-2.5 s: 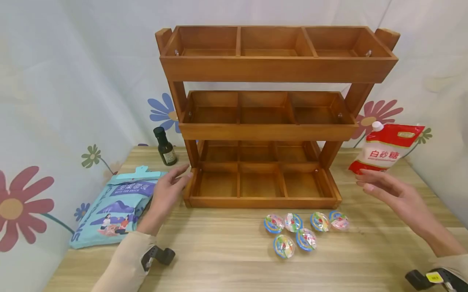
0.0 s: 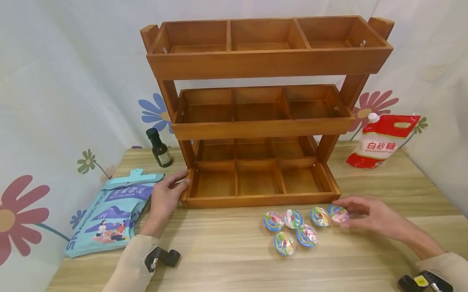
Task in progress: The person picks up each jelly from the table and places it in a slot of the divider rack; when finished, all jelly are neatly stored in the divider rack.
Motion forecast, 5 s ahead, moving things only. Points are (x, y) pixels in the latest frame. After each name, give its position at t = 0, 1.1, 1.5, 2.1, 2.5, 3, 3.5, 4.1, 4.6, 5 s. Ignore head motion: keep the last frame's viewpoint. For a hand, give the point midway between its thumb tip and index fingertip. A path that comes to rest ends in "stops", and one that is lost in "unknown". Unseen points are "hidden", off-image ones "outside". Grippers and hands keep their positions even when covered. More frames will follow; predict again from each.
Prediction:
pink jelly cup: (339, 214) (341, 200) (328, 195) (298, 189) (275, 184) (253, 178) (232, 174) (213, 170) (209, 167) (206, 170)
right hand: (331, 213) (333, 198) (320, 193) (290, 189) (268, 184) (247, 179) (226, 175) (207, 171) (204, 167) (203, 170)

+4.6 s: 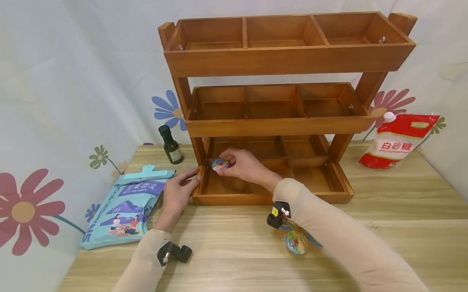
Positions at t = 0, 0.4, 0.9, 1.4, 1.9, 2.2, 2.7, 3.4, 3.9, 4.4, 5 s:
right hand: (215, 165) (213, 167) (210, 169) (210, 169) (209, 170) (209, 169) (213, 165) (225, 175) (250, 181) (277, 182) (306, 192)

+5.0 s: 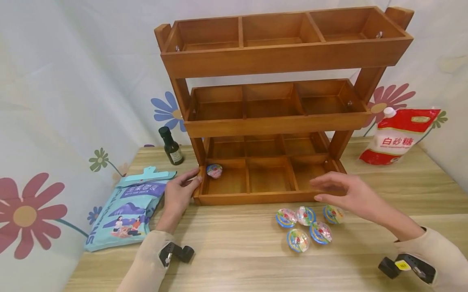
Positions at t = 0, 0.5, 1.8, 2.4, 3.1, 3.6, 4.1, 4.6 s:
yellow jelly cup: (333, 214) (333, 214) (332, 214) (331, 214) (326, 206) (309, 196) (285, 186) (261, 180)
right hand: (306, 190) (322, 199) (326, 213) (323, 213) (317, 205) (300, 196) (278, 188) (255, 181)

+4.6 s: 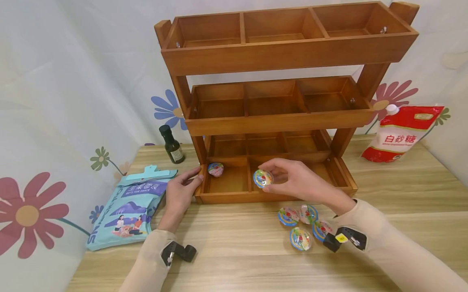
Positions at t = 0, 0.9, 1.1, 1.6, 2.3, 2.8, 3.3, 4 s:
yellow jelly cup: (263, 178) (227, 173) (222, 172) (215, 177) (215, 183) stops
right hand: (257, 179) (221, 174) (216, 173) (210, 177) (211, 181) (211, 183) (210, 184) (216, 178)

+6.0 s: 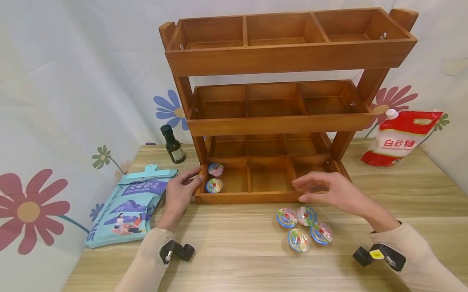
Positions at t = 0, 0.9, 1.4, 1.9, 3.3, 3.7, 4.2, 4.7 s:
pale jelly cup: (306, 216) (306, 216) (306, 216) (306, 215) (307, 211) (308, 211) (310, 206) (302, 198)
right hand: (291, 191) (297, 206) (296, 213) (295, 211) (296, 210) (297, 210) (299, 206) (292, 198)

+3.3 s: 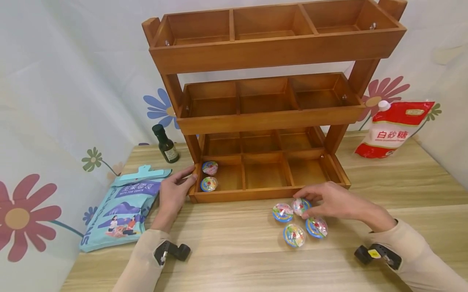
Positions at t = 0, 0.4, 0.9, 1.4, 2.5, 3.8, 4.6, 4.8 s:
pale jelly cup: (301, 207) (302, 206) (304, 201) (296, 194) (267, 172) (259, 167) (254, 165) (254, 165)
right hand: (291, 206) (292, 206) (294, 201) (286, 194) (260, 172) (250, 166) (246, 164) (245, 164)

